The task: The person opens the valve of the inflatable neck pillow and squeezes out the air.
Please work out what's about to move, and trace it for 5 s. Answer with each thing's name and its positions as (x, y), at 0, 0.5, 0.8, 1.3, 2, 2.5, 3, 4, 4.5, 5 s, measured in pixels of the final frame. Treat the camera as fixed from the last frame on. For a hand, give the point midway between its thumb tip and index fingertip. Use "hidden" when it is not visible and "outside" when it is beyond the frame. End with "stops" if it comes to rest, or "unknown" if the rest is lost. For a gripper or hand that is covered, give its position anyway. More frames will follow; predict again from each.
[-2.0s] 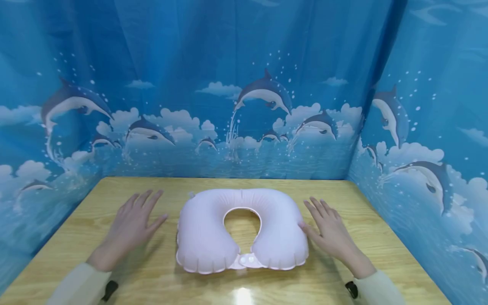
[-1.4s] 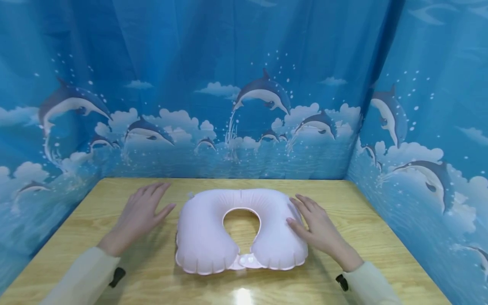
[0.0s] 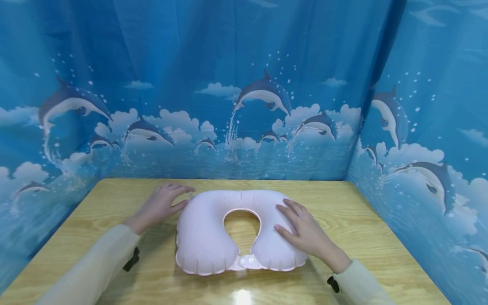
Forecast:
left hand: (191, 197) (191, 197) (191, 196) (188, 198) (189, 199) (191, 203) (192, 209) (194, 215) stops

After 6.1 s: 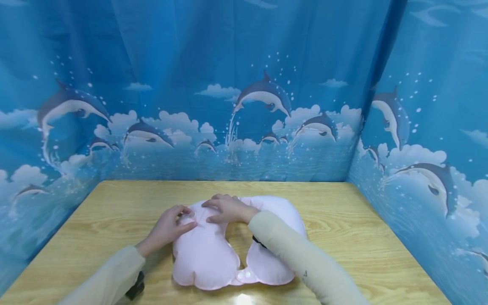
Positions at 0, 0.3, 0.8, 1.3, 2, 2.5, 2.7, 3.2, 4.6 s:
right hand: (203, 213) (203, 214) (203, 216) (203, 217) (204, 219) (204, 221) (204, 221) (206, 221) (246, 211)

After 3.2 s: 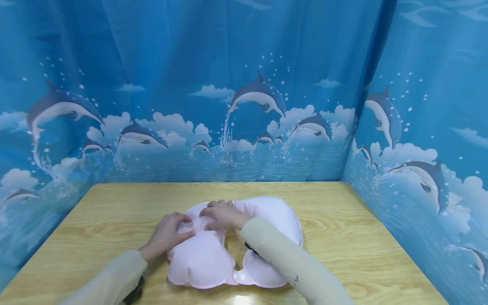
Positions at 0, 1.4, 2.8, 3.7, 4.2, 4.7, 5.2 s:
right hand: (201, 222) (242, 211) (259, 225) (258, 228) stops

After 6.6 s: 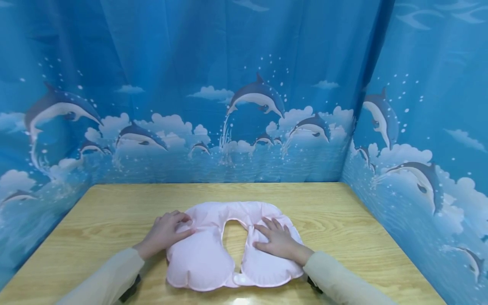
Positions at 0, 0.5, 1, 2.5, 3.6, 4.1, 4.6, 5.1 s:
right hand: (253, 234) (254, 234) (253, 234) (253, 256) (254, 248) (264, 236) (263, 239) (242, 247)

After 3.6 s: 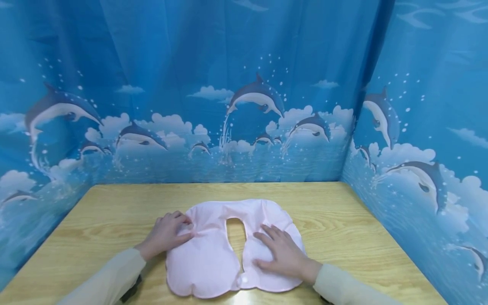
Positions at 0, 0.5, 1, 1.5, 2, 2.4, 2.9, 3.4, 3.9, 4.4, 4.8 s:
right hand: (254, 247) (264, 236) (263, 239) (242, 247) (201, 270) (198, 279) unknown

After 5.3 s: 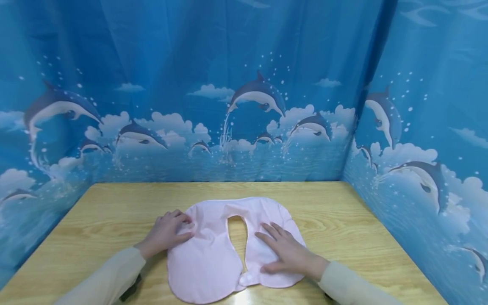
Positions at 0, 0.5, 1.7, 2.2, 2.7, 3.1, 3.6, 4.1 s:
right hand: (258, 251) (266, 256) (260, 244) (256, 242) (253, 243) (252, 238) stops

